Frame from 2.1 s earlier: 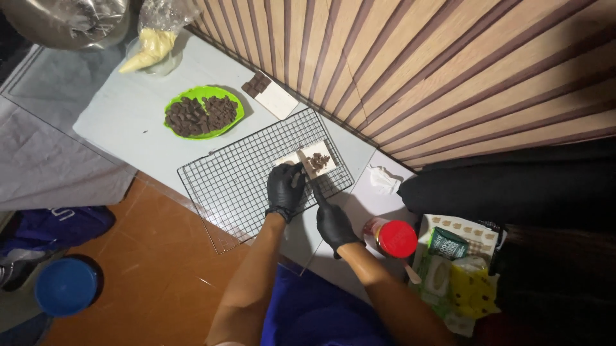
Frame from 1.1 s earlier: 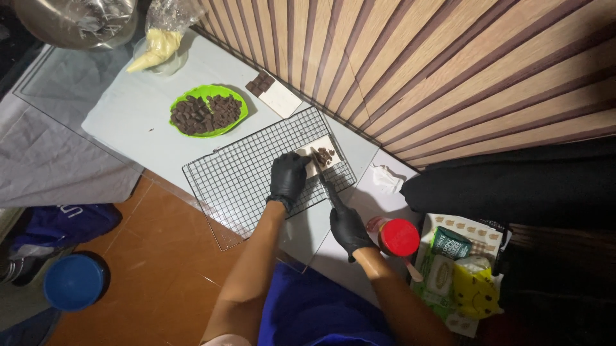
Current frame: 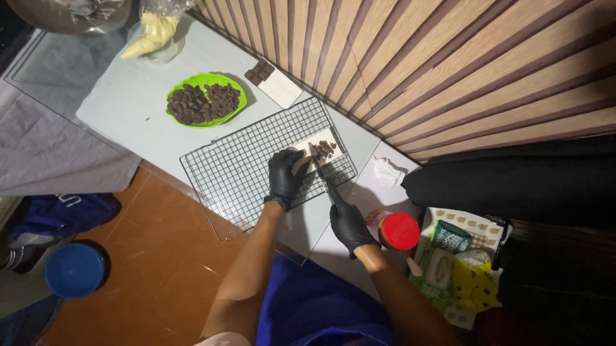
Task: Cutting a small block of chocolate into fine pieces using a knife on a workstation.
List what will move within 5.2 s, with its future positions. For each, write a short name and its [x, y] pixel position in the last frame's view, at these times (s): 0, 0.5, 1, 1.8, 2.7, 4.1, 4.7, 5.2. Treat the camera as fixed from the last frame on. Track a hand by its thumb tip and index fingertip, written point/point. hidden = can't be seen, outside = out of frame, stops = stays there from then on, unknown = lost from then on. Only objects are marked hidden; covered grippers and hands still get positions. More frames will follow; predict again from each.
black-handled knife: [324, 177] [322, 176] [322, 176] [320, 171] [320, 169] [317, 170] [317, 169] [343, 172]
right hand: [331, 209]/[325, 180] [332, 208]/[325, 181] [333, 213]/[326, 184] [329, 205]/[324, 177] [328, 201]/[321, 171] [328, 205]/[321, 174] [326, 201]/[321, 170] [344, 203]/[344, 179]

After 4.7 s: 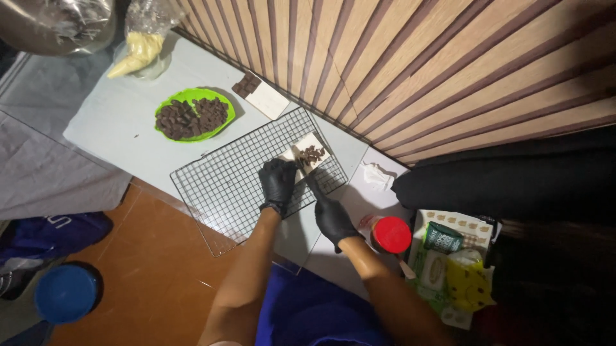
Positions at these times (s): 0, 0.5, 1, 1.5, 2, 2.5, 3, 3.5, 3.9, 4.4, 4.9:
black-handled knife: [307, 177] [333, 179] [336, 177] [334, 181] [316, 196] [318, 188] [313, 185] stops
small chocolate piece: hidden hidden hidden hidden [285, 157] [292, 164] stops
left hand: [294, 164]/[293, 167] [299, 158]/[302, 155] [312, 155]/[312, 154] [288, 164]/[285, 160] [286, 160]/[285, 155] [297, 166]/[296, 165] [295, 169]/[292, 163] stops
right hand: [318, 208]/[311, 178] [336, 209]/[334, 186] [336, 207]/[335, 194] [338, 214]/[334, 181] [332, 222]/[317, 195] [326, 217]/[318, 192] [323, 218]/[315, 190] [324, 222]/[314, 189] [320, 213]/[311, 184] stops

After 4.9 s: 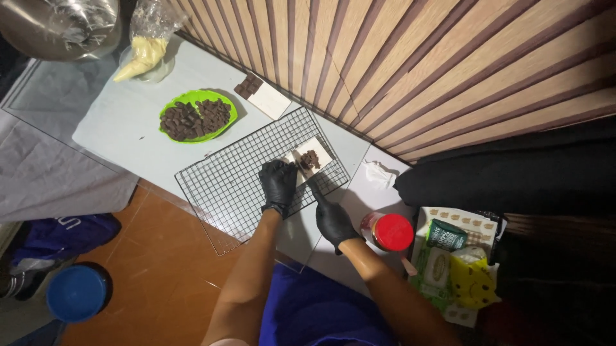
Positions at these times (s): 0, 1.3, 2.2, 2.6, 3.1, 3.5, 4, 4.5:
black-handled knife: [310, 181] [311, 180] [308, 181] [310, 179] [323, 193] [319, 183] stops
left hand: [293, 167]/[293, 165] [294, 166]/[292, 165] [292, 166]/[292, 168] [293, 164]/[291, 167] [288, 160]/[295, 154] [283, 165]/[287, 150] [265, 127]/[266, 121] [243, 89]/[242, 87]
right hand: [319, 211]/[310, 181] [319, 209]/[311, 182] [316, 213]/[308, 182] [320, 206]/[310, 179] [335, 224]/[324, 192] [331, 215]/[321, 187] [332, 215]/[322, 184] [332, 215]/[327, 188]

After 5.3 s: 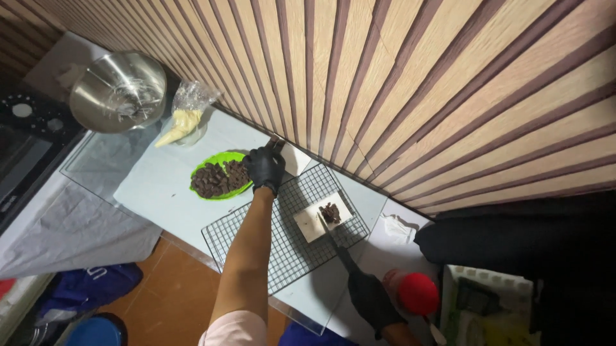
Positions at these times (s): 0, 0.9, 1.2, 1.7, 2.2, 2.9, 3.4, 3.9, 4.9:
dark chocolate square: [272, 149] [314, 227] [308, 232] [311, 231] [316, 225] [318, 224] stops
left hand: [274, 152]/[273, 150] [320, 233]/[311, 218] [312, 240]/[306, 223] [312, 237]/[310, 225] [317, 229]/[311, 217] [318, 226]/[316, 218] [319, 226]/[314, 220] [322, 224]/[316, 217] [316, 220]/[316, 216]
right hand: [350, 278]/[347, 256] [344, 277]/[334, 247] [346, 275]/[335, 246] [343, 274]/[332, 247] [347, 270]/[338, 240] [342, 270]/[332, 242] [341, 273]/[336, 254] [343, 275]/[334, 242] [343, 271]/[335, 243]

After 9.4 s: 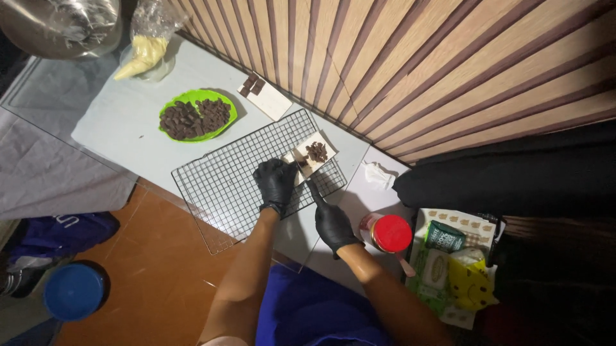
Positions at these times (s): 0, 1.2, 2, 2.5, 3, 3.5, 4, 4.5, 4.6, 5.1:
black-handled knife: [308, 179] [334, 175] [315, 178] [320, 178] [315, 181] [312, 180] stops
left hand: [296, 168]/[294, 168] [321, 155]/[315, 154] [298, 163]/[292, 165] [299, 165]/[290, 162] [297, 168]/[294, 165] stops
right hand: [319, 212]/[310, 182] [334, 207]/[332, 184] [325, 207]/[317, 181] [327, 210]/[319, 182] [324, 211]/[315, 183] [322, 211]/[313, 183] [321, 210]/[313, 182] [320, 209]/[312, 181] [321, 208]/[313, 181] [319, 213]/[311, 183]

